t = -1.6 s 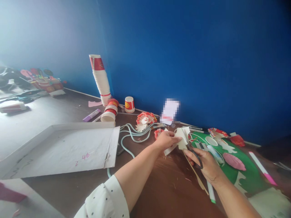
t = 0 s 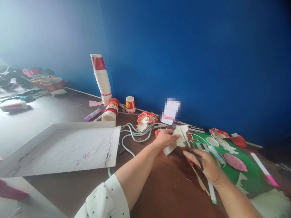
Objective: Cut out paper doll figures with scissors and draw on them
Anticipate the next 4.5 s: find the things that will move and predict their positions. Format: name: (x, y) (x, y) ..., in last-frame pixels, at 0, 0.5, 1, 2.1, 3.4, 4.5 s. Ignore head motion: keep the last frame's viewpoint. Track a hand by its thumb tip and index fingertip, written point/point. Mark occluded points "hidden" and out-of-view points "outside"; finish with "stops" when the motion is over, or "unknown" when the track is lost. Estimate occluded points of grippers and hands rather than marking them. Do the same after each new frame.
left hand: (181, 136)/(176, 138) (181, 135)/(176, 138) (181, 135)/(176, 138) (182, 137)/(177, 140) (179, 131)/(174, 135) (188, 139)/(185, 139)
right hand: (184, 151)/(181, 153) (184, 151)/(183, 155) (184, 150)/(183, 155) (184, 152)/(186, 159) (184, 152)/(180, 149) (187, 148)/(188, 158)

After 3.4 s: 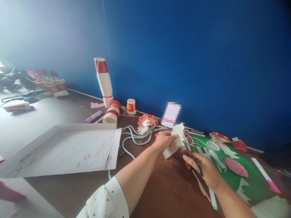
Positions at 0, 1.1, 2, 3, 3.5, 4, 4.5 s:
white paper doll cutout: (177, 139) (186, 141) (185, 141) (184, 140) stops
left hand: (179, 134)/(175, 138) (189, 142)/(185, 142) (188, 143)/(181, 146) (187, 143)/(181, 146) (187, 142)/(180, 146) (185, 140)/(179, 145) (185, 138)/(179, 142)
right hand: (184, 155)/(180, 153) (188, 151)/(189, 162) (189, 151)/(190, 161) (188, 152)/(189, 160) (187, 153)/(187, 158) (187, 154)/(193, 162) (188, 151)/(189, 160)

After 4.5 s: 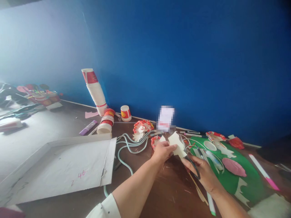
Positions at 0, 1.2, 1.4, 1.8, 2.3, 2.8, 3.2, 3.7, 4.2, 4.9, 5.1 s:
right hand: (183, 158)/(185, 166) (181, 161)/(184, 167) (182, 160)/(184, 167) (182, 160)/(184, 167) (182, 161)/(184, 168) (182, 160)/(181, 164) (181, 160)/(180, 162) (181, 160)/(179, 160) (182, 159)/(180, 160) (182, 159)/(179, 157) (182, 159)/(179, 157)

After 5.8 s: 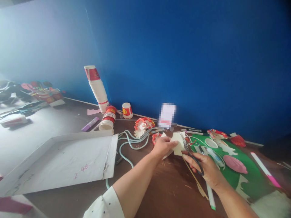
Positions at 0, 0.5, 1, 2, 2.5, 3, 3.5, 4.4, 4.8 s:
black-handled scissors: (191, 156) (191, 155) (191, 156) (190, 157) (187, 156) (189, 157) (189, 157) (189, 154) (189, 150)
left hand: (179, 141)/(175, 144) (179, 140)/(175, 144) (178, 140)/(174, 143) (180, 141)/(178, 140) (180, 141)/(178, 140) (179, 142)/(178, 141) (179, 142)/(179, 141) (175, 135)/(174, 136) (171, 133)/(169, 117)
right hand: (184, 155)/(180, 153) (184, 156)/(181, 154) (184, 156)/(181, 155) (182, 157)/(178, 156) (181, 156)/(178, 155) (181, 156)/(177, 155) (182, 157)/(177, 155) (183, 155)/(179, 154) (187, 148)/(183, 147)

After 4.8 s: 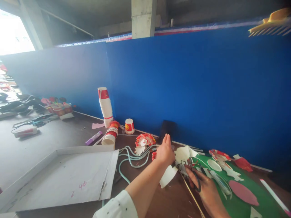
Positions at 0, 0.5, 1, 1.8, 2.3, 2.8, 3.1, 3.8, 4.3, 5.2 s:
black-handled scissors: (190, 171) (192, 168) (191, 169) (186, 175) (187, 177) (187, 178) (187, 177) (188, 178) (189, 179) (189, 180)
left hand: (171, 151)/(168, 135) (170, 149)/(171, 130) (171, 144)/(168, 131) (177, 158)/(176, 158) unknown
right hand: (187, 169)/(183, 168) (188, 169)/(183, 168) (188, 169)/(183, 168) (180, 174)/(176, 172) (180, 174)/(176, 172) (180, 175)/(177, 173) (179, 176)/(177, 174) (180, 175)/(183, 186) stops

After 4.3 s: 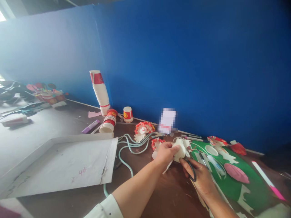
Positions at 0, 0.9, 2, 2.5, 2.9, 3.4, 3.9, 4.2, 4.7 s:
black-handled scissors: (189, 163) (189, 164) (196, 157) (197, 158) (199, 158) (200, 158) (197, 159) (190, 161) (185, 163)
white paper doll cutout: (179, 150) (180, 150) (178, 148) (184, 151) (185, 150) (183, 147) (182, 145) (178, 143) (174, 140)
left hand: (181, 145)/(176, 150) (182, 145)/(176, 149) (182, 151)/(178, 147) (187, 156)/(183, 149) (189, 157)/(182, 152) (186, 152)/(178, 152) (185, 150)/(177, 150) (182, 146)/(175, 148) (176, 141)/(171, 143)
right hand: (180, 160)/(184, 172) (180, 161)/(184, 171) (188, 154)/(188, 148) (188, 155)/(189, 147) (191, 153)/(193, 146) (191, 153)/(193, 146) (188, 156)/(188, 150) (183, 159)/(181, 155) (179, 161)/(179, 164)

